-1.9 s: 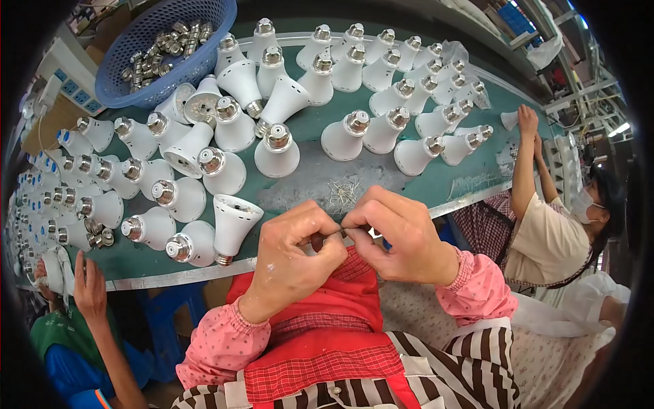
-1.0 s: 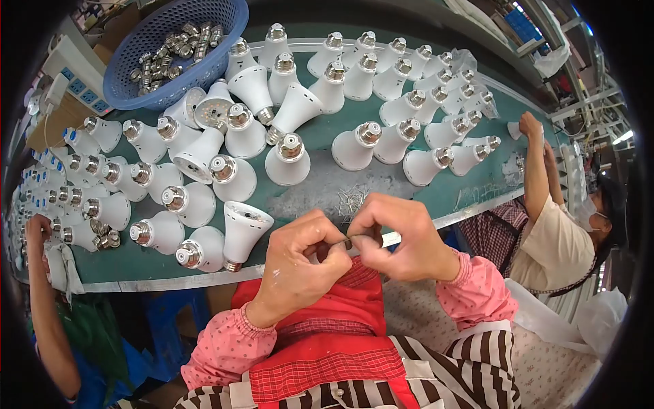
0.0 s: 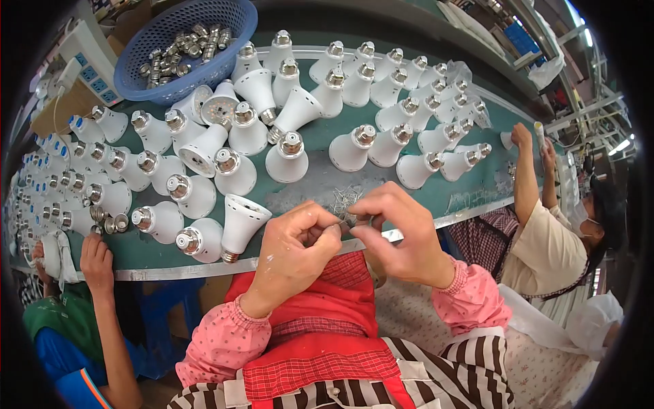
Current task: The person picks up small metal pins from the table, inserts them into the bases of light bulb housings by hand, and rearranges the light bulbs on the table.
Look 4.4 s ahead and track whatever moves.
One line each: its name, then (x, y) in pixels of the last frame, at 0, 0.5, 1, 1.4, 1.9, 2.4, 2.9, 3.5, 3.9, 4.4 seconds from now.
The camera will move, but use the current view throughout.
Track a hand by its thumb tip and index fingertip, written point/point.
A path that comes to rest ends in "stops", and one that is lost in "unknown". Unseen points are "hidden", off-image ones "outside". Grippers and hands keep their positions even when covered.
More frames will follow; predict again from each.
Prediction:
white light bulb housing: (286, 158) (286, 158) (286, 158) (286, 158) (321, 176) stops
small metal pin: (344, 222) (346, 231) (340, 234) (351, 206) (333, 164) (325, 158) hidden hidden hidden hidden
left hand: (337, 231)/(336, 232) (340, 240)/(339, 245) (333, 245)/(332, 249) (321, 219)/(319, 195) (326, 176)/(315, 146) (329, 181)/(315, 153) stops
right hand: (360, 229)/(358, 215) (355, 233)/(359, 229) (348, 239)/(346, 232) (358, 209)/(360, 204) (343, 164)/(346, 155) (337, 163)/(336, 153) (340, 171)/(329, 158) (323, 152)/(329, 151) stops

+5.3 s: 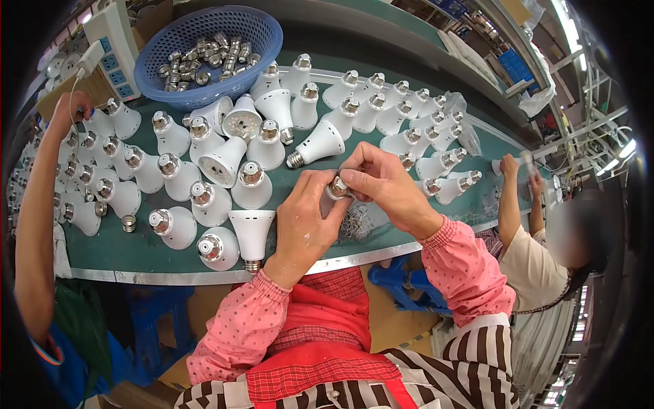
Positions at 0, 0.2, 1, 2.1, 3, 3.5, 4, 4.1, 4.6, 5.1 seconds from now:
white light bulb housing: (333, 193) (335, 193) (335, 194) (346, 180) (404, 191) (377, 212) (412, 219) (425, 212) (428, 207) (428, 207)
left hand: (344, 200)/(335, 178) (346, 198)/(338, 179) (344, 202)/(335, 177) (355, 189)/(345, 164) (408, 200)/(404, 177) (372, 219)/(369, 191) (416, 229)/(413, 203) (427, 224)/(425, 200) (407, 244)/(408, 229) (367, 242)/(364, 241)
right hand: (343, 176)/(348, 174) (343, 178)/(347, 176) (346, 177)/(349, 173) (370, 204)/(367, 191) (425, 202)/(425, 199) (409, 210)/(410, 206) (426, 205)/(426, 202) (448, 210)/(446, 210) (430, 229)/(428, 226) (378, 239)/(381, 233)

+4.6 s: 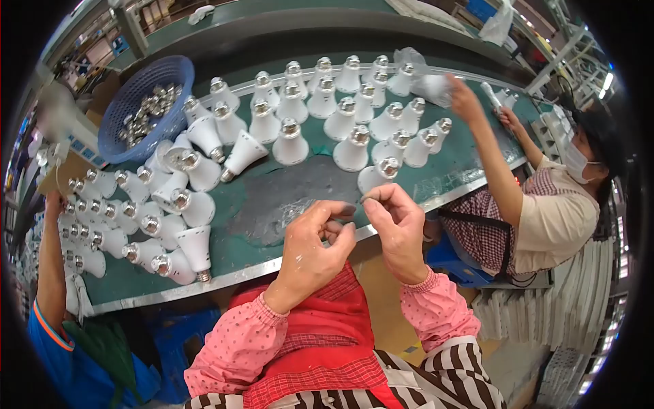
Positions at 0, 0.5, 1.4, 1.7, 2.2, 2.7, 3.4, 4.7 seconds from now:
left hand: (348, 227)/(347, 210) (292, 234)/(289, 234) (265, 233)/(258, 234) (272, 240)/(270, 240) (280, 248)/(273, 245) (240, 253)/(238, 254) (247, 262)/(252, 261) (252, 286)/(256, 287)
right hand: (366, 203)/(365, 201) (300, 229)/(293, 223) (312, 242)/(315, 237) (292, 239)/(287, 227) (297, 239)/(296, 236) (239, 247)/(230, 239) (250, 247)/(249, 249) (257, 270)/(255, 273)

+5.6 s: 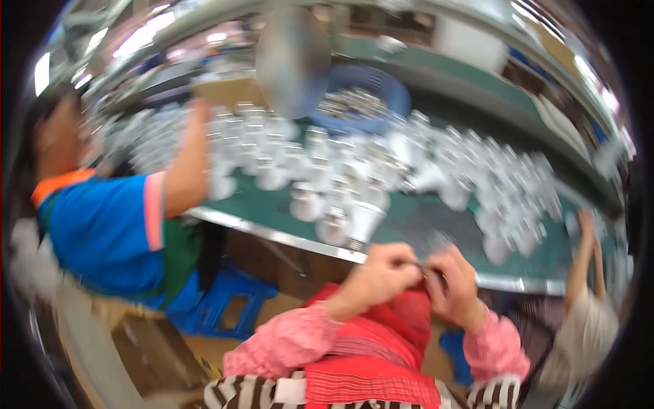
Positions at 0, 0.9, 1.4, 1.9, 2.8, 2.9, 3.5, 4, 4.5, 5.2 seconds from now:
white light bulb housing: (427, 179) (427, 179) (431, 176) (429, 179) (428, 219) stops
small metal pin: hidden (425, 259) (481, 246) (496, 248) (440, 206) (439, 206) hidden hidden hidden hidden
left hand: (413, 271)/(412, 276) (420, 266)/(421, 266) (424, 197)/(427, 169) (426, 189)/(424, 166) (433, 225)/(430, 204) (433, 224)/(431, 204) (431, 230)/(428, 206) (432, 229)/(428, 207) (432, 230)/(430, 207) (436, 225)/(434, 205)
right hand: (427, 270)/(429, 266) (432, 261)/(436, 256) (482, 250)/(486, 247) (495, 251)/(499, 250) (443, 211)/(447, 204) (442, 211)/(445, 203) (444, 217)/(440, 204) (440, 205)/(441, 205) (436, 201)/(440, 203) (474, 212)/(467, 213)

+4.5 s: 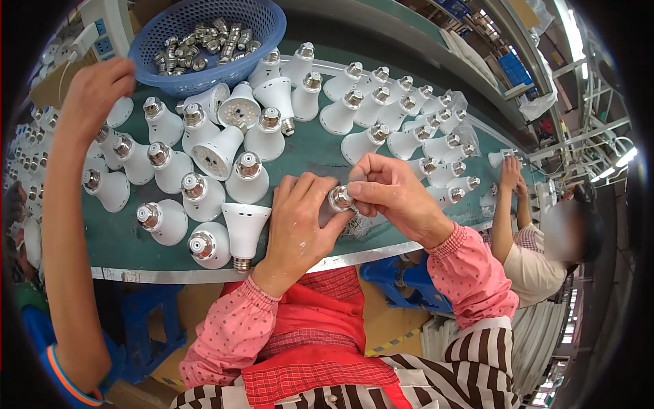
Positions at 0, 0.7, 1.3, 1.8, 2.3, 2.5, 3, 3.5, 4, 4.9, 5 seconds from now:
white light bulb housing: (336, 202) (337, 198) (416, 205) stops
small metal pin: hidden hidden hidden hidden hidden hidden hidden (333, 222) (345, 250) (366, 252) (365, 245)
left hand: (344, 215)/(337, 188) (349, 211)/(344, 187) (410, 228)/(413, 202) (337, 253)/(342, 248) (342, 218)/(341, 210) (322, 236)/(326, 228) (323, 283)/(329, 275) (329, 233)/(328, 225) (338, 258)/(336, 261) (356, 255)/(352, 262) (354, 254)/(353, 255)
right hand: (349, 187)/(354, 185) (405, 191)/(392, 189) (435, 240)/(434, 234) (355, 205)/(358, 200) (363, 198)/(363, 204) (367, 205)/(367, 206) (318, 230)/(312, 218) (339, 222)/(338, 219) (358, 250)/(355, 243) (376, 253)/(378, 247) (376, 246)/(380, 242)

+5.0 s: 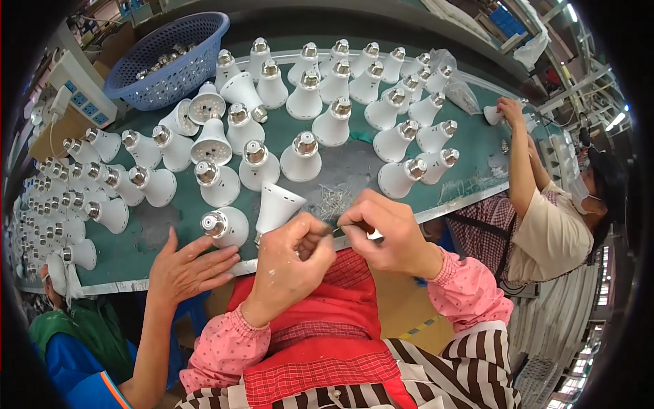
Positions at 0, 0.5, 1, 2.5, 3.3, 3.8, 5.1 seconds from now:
white light bulb housing: (300, 158) (300, 158) (300, 158) (300, 158) (330, 159) (393, 200) (393, 200)
small metal pin: (336, 227) (336, 239) (343, 242) (340, 244) (397, 213) (425, 196) (404, 186)
left hand: (328, 239)/(326, 239) (334, 244)/(330, 252) (336, 248)/(332, 257) (341, 250)/(340, 257) (335, 158)/(329, 127) (403, 206)/(403, 179) (402, 210)/(398, 182)
right hand: (351, 227)/(350, 222) (347, 238)/(349, 233) (355, 247)/(357, 238) (355, 246)/(354, 243) (406, 198)/(411, 194) (428, 202)/(433, 198) (413, 194)/(414, 183)

